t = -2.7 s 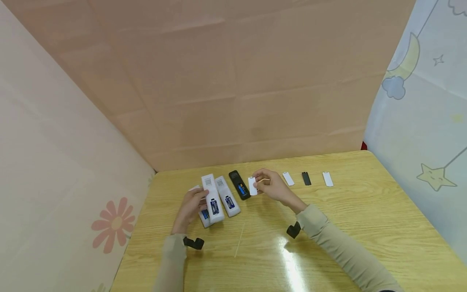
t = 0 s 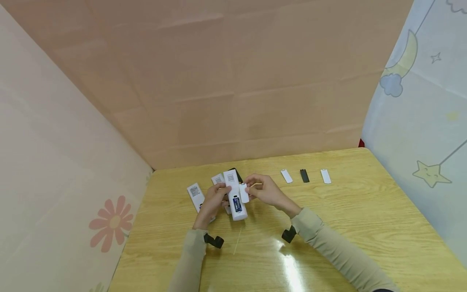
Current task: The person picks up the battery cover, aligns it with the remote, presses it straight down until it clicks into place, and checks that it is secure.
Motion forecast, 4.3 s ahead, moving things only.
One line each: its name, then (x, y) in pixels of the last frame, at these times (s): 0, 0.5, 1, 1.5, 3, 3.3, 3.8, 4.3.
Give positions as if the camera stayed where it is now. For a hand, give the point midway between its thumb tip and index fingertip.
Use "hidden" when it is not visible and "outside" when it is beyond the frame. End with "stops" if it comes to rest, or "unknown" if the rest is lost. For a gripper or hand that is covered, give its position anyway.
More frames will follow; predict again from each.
right hand: (248, 188) (246, 191) (245, 194) (244, 196) stops

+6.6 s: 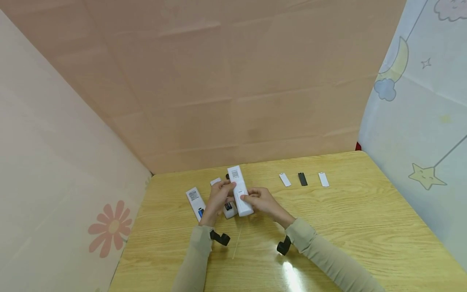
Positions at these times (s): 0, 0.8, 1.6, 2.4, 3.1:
white remote control: (240, 191) (239, 192) (225, 194) (214, 199) (205, 200)
white battery cover: (242, 201) (241, 202) (228, 204) (216, 209) (208, 210)
left hand: (237, 182) (236, 183) (222, 187) (209, 193) (200, 195)
right hand: (245, 199) (243, 199) (235, 206) (225, 212) (216, 214)

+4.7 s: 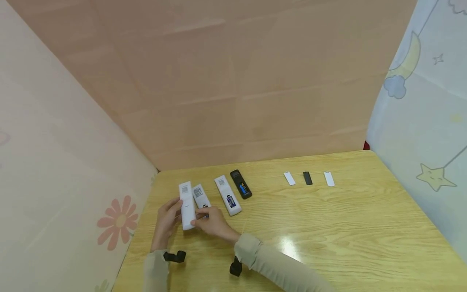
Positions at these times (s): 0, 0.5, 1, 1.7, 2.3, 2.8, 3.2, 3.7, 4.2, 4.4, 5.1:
white remote control: (188, 205) (183, 211) (182, 215) (180, 215) stops
white battery cover: (188, 215) (184, 220) (183, 225) (180, 224) (178, 222) (178, 222) (178, 222) (178, 223) (178, 223) (178, 223) hidden
left hand: (182, 201) (179, 206) (178, 212) (174, 212) (172, 211) (172, 211) (172, 211) (170, 206) (175, 203) (179, 201) (186, 200)
right hand: (194, 221) (190, 225) (188, 229) (185, 227) (181, 227) (183, 232) (181, 229) (182, 230) (184, 226) (188, 224) (208, 208)

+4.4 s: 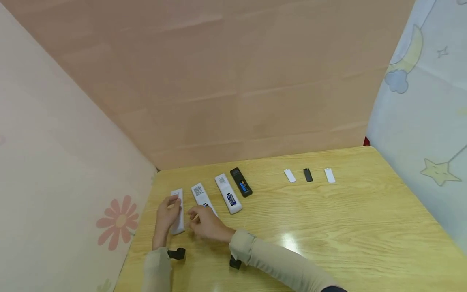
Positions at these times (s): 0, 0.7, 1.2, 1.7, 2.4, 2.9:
left hand: (179, 200) (186, 199) (191, 199) (197, 199) (202, 202) (204, 202)
right hand: (189, 222) (208, 207) (221, 195) (235, 186) (256, 173) (268, 165)

